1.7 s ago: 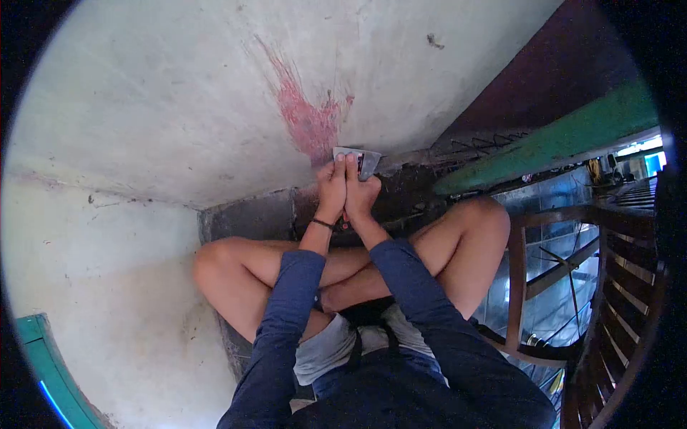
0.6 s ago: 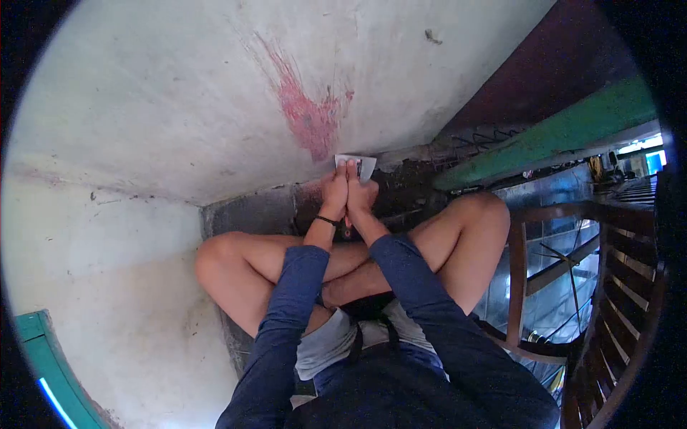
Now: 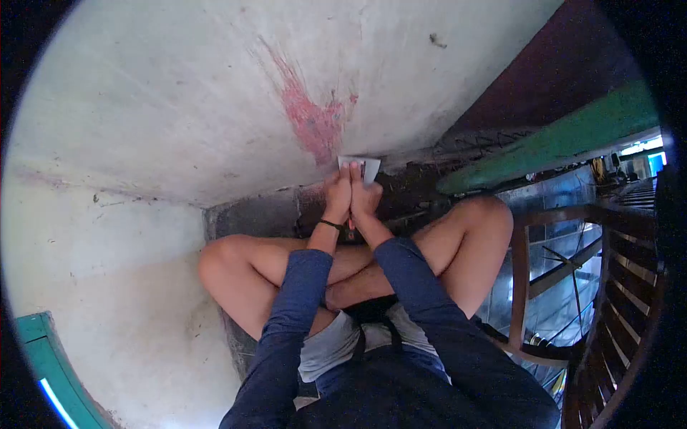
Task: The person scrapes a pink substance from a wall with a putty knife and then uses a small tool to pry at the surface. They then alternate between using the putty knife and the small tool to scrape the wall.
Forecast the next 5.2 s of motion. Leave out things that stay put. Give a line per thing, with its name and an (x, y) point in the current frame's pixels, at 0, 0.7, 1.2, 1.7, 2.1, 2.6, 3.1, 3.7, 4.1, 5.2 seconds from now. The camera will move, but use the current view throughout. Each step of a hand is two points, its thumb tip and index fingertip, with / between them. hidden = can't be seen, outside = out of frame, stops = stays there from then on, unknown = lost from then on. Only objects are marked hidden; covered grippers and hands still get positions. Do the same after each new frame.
wide metal putty knife with dark green and red handle: (356, 184) (356, 182) (356, 174) (354, 185) (354, 184) (354, 183) (357, 176) (355, 183) (356, 180) (354, 156)
left hand: (344, 163)/(355, 173) (342, 162)/(354, 172) (342, 155)/(354, 162) (339, 163)/(352, 175) (338, 163)/(349, 170) (341, 161)/(353, 169) (343, 155)/(357, 163) (342, 160)/(353, 168) (343, 159)/(353, 169) (336, 132)/(348, 146)
right hand: (354, 164)/(354, 183) (352, 164)/(355, 182) (349, 157)/(350, 175) (347, 166)/(353, 184) (346, 163)/(350, 182) (348, 164)/(354, 182) (350, 156)/(352, 170) (349, 164)/(352, 181) (350, 160)/(352, 180) (348, 136)/(350, 148)

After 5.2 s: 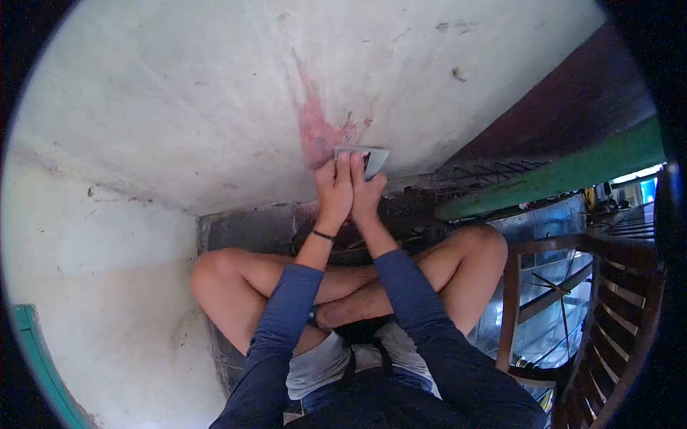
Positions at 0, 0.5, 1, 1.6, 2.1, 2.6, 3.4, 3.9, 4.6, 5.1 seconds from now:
wide metal putty knife with dark green and red handle: (359, 178) (356, 197) (362, 190) (363, 194) (361, 199) (362, 204) (363, 198) (357, 208) (359, 209) (362, 202)
left hand: (345, 153)/(353, 168) (346, 175)/(355, 184) (350, 167)/(360, 176) (354, 172)/(362, 184) (352, 181)/(360, 191) (353, 183)/(364, 195) (352, 174)/(364, 184) (346, 183)/(356, 193) (348, 184)/(358, 195) (351, 179)/(361, 188)
right hand: (354, 158)/(353, 170) (354, 175)/(352, 188) (359, 169)/(355, 181) (362, 172)/(358, 185) (359, 178)/(357, 192) (360, 185)/(360, 197) (361, 177)/(359, 193) (354, 187)/(356, 207) (359, 187)/(358, 206) (360, 182)/(359, 200)

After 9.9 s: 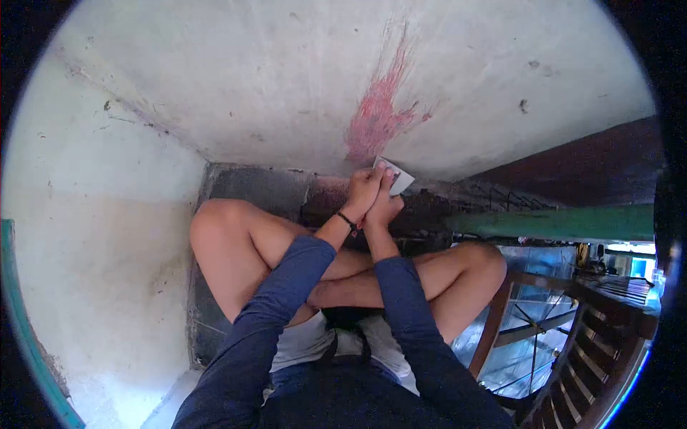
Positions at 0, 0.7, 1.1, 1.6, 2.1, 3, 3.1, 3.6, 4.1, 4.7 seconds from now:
right hand: (387, 171)/(378, 183) (386, 171)/(377, 183) (388, 167)/(378, 183) (388, 171)/(377, 186) (389, 165)/(379, 178) (388, 166)/(378, 179) (390, 166)/(378, 177) (391, 164)/(383, 176) (395, 157)/(385, 169) (393, 165)/(382, 178)

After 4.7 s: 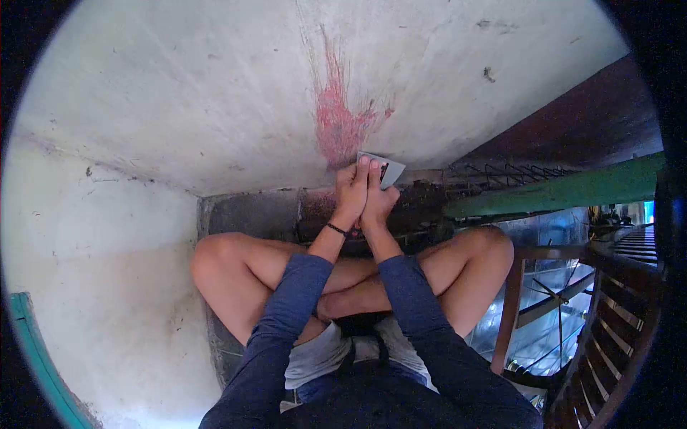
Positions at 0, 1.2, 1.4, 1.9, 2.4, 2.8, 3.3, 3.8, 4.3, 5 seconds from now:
wide metal putty knife with dark green and red handle: (372, 186) (372, 176) (363, 195) (372, 247) (370, 229) (468, 266) (368, 194) (346, 185) (352, 184) (384, 188)
left hand: (367, 160)/(376, 170) (362, 152)/(372, 164) (356, 172)/(363, 176) (328, 176)/(344, 185) (306, 179)/(335, 189) (369, 177)/(374, 191) (362, 224)/(354, 214) (358, 209)/(356, 201) (368, 206)/(358, 201) (377, 198)/(372, 191)
right hand: (374, 166)/(367, 180) (371, 154)/(369, 163) (362, 175)/(360, 184) (363, 269)/(366, 245) (388, 257)/(390, 239) (520, 258)/(517, 202) (382, 211)/(398, 200) (330, 190)/(341, 194) (340, 192)/(357, 187) (354, 232)/(376, 225)

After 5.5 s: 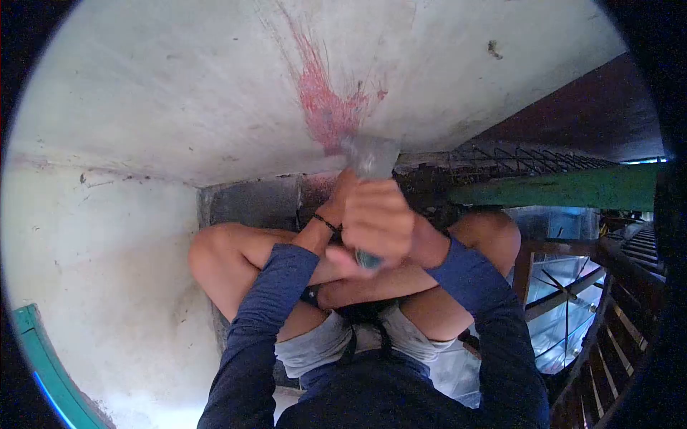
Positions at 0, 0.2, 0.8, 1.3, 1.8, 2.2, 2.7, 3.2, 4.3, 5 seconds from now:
wide metal putty knife with dark green and red handle: (370, 188) (371, 192) (390, 186) (395, 176) (378, 171) (364, 183) (370, 175) (369, 182) (369, 177) (377, 178)
left hand: (378, 184)/(380, 187) (380, 182)/(382, 185) (340, 223)/(360, 227) (387, 205)/(374, 200) (374, 186)/(373, 183) (369, 197)/(372, 183) (368, 194)/(363, 196) (326, 237)/(349, 227) (376, 208)/(363, 207) (386, 199)/(378, 197)
right hand: (339, 238)/(365, 231) (336, 241)/(364, 238) (358, 234)/(384, 228) (359, 223)/(386, 218) (343, 212)/(368, 206) (334, 223)/(356, 215) (339, 213)/(360, 208) (337, 230)/(359, 225) (337, 212)/(357, 207) (346, 207)/(366, 205)

